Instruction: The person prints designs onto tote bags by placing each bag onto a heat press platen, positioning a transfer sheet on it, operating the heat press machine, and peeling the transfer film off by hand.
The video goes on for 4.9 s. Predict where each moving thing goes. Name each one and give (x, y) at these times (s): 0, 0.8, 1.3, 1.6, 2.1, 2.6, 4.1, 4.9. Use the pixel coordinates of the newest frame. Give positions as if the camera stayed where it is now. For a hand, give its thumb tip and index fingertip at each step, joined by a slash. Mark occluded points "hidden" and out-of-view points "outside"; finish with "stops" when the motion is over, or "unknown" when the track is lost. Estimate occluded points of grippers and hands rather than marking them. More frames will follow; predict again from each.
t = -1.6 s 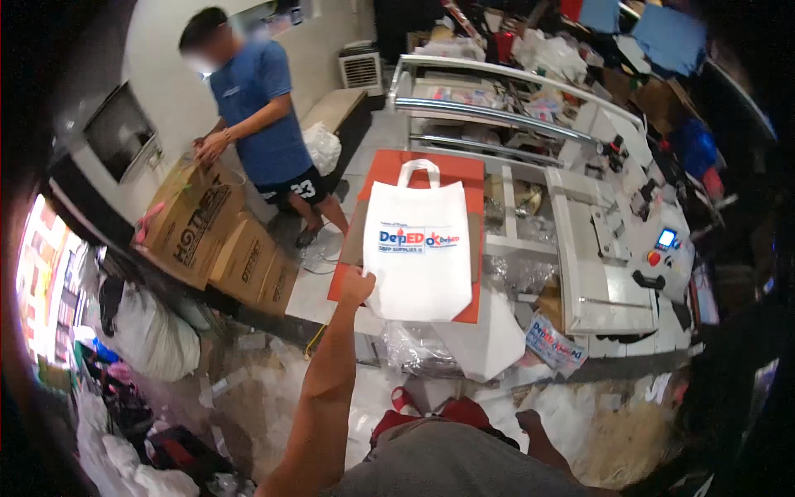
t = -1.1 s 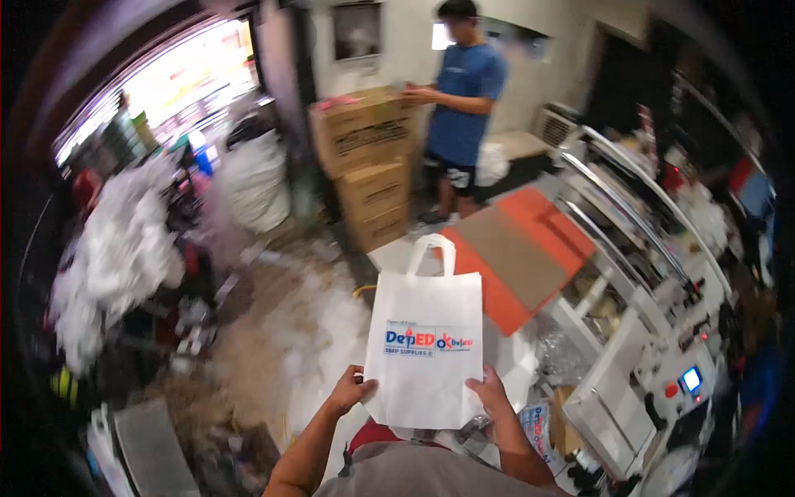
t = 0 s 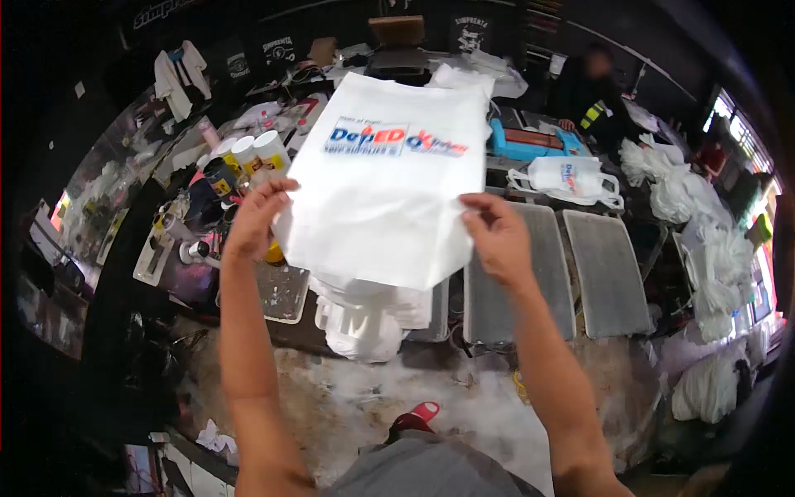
white tote bag: (388, 180) (454, 247) hidden hidden hidden hidden hidden hidden
left hand: (285, 195)/(293, 182) (499, 300)/(503, 292) (583, 484)/(583, 480) (582, 436)/(581, 428) (628, 451)/(625, 446) (616, 495)/outside unknown
right hand: (465, 214)/(462, 199) outside/(545, 496) outside outside outside outside unknown

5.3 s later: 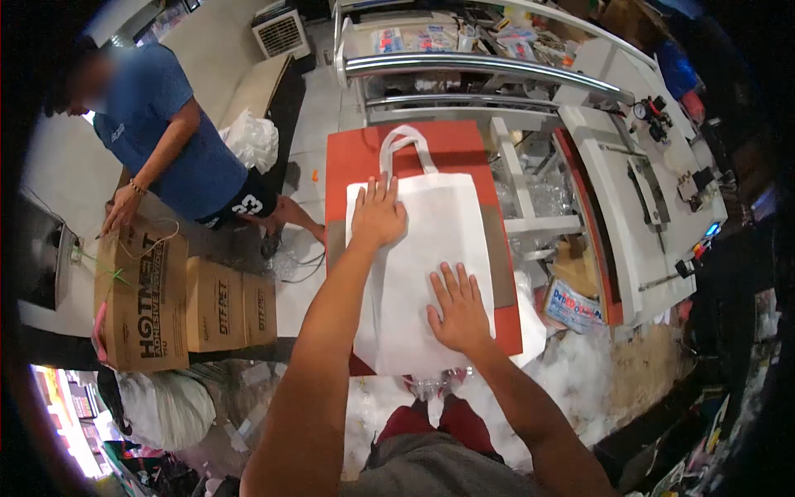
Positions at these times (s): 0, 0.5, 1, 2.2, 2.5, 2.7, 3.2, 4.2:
logo transfer film sheet: hidden hidden hidden hidden hidden hidden (477, 341) (417, 249)
left hand: (399, 206)/(391, 178) (364, 367)/(360, 355) (357, 339)/(349, 344) (399, 451)/(395, 457) (416, 439)/(409, 444) (467, 413)/(462, 407) (438, 361)/(433, 356) (378, 310)/(372, 286)
right hand: (433, 305)/(437, 271) (483, 325)/(492, 305) (492, 325)/(501, 327) (602, 327)/(604, 326) (621, 322)/(622, 324) (612, 342)/(613, 345) (549, 316)/(553, 312) (460, 304)/(465, 274)

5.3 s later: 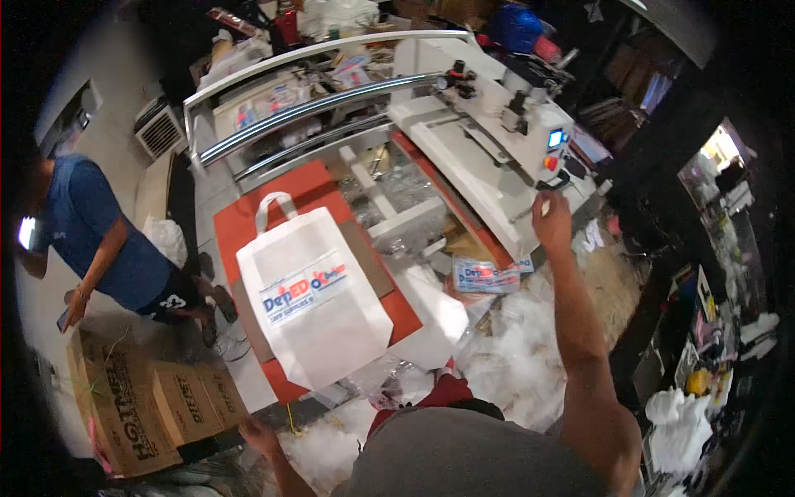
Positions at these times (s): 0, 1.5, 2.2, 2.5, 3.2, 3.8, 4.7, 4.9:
sliding heat press head: (491, 155) (321, 244) (243, 273) stops
logo transfer film sheet: hidden (496, 180) (496, 180) (496, 180) (496, 180) (496, 180) (382, 241) (481, 345)
left hand: (255, 414)/(246, 413) (400, 447)/(402, 448) (477, 463)/(472, 465) (467, 440)/(464, 443) (534, 187)/(529, 180) (477, 152)/(468, 148) (414, 263)/(406, 277) (497, 341)/(493, 352)
right hand: (534, 197)/(538, 193) (387, 301)/(376, 287) (477, 340)/(468, 331) (543, 292)/(542, 290) (537, 183)/(537, 169) stops

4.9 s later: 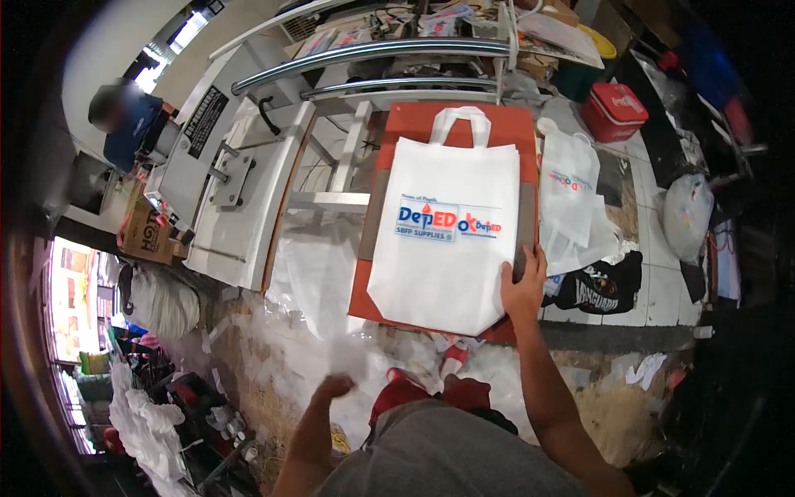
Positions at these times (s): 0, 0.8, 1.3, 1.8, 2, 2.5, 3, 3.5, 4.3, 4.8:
white tote bag: (445, 236) (450, 243) (383, 423) outside hidden hidden outside outside hidden hidden
left hand: (347, 366)/(341, 370) (400, 280)/(391, 272) (371, 464)/(370, 453) outside unknown
right hand: (507, 263)/(529, 245) (556, 406)/(562, 401) (439, 435)/(434, 415) outside unknown

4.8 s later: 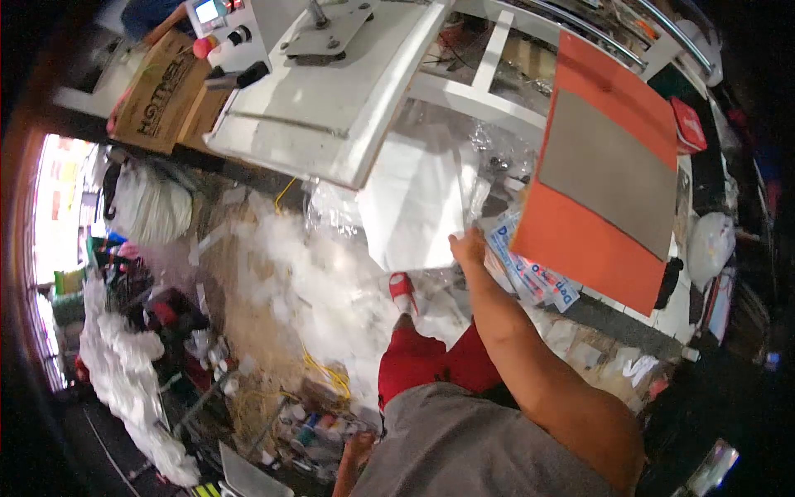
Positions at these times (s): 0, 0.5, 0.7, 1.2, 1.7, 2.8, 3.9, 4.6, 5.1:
white tote bag: (414, 205) (413, 209) (412, 244) (484, 200) (717, 72) (628, 191) (633, 187) (631, 183) (621, 184)
left hand: (364, 430)/(366, 433) (329, 302)/(328, 294) (364, 270)/(357, 251) (380, 106)/(349, 60) (667, 75)/(674, 46) (573, 198)/(578, 176) (589, 183)/(596, 167) (600, 188)/(609, 163) (606, 159)/(615, 108)
right hand: (452, 234)/(471, 230) (442, 262)/(453, 253) (456, 271)/(473, 252) (642, 206)/(642, 175) (753, 206)/(760, 181) (658, 253)/(665, 240) (606, 192)/(605, 178) (607, 208)/(615, 171) (650, 186)/(668, 154)

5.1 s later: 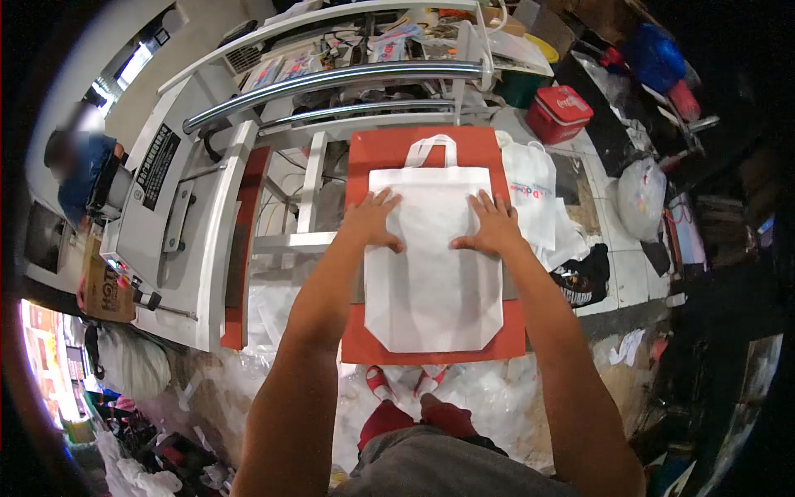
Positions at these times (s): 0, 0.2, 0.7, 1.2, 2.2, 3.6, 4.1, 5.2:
logo transfer film sheet: hidden hidden hidden hidden (469, 402) (431, 241) stops
left hand: (396, 251)/(396, 194) (385, 259)/(385, 228) (367, 317)/(356, 323) (353, 318)/(348, 324) (457, 395)/(465, 377) (387, 285)/(384, 260) (387, 283)/(381, 259) (164, 290)/(153, 286)
right hand: (457, 245)/(475, 194) (470, 258)/(479, 226) (498, 314)/(512, 309) (524, 313)/(526, 314) (493, 394)/(493, 380) (471, 286)/(480, 259) (470, 287)/(480, 260) (571, 335)/(578, 328)

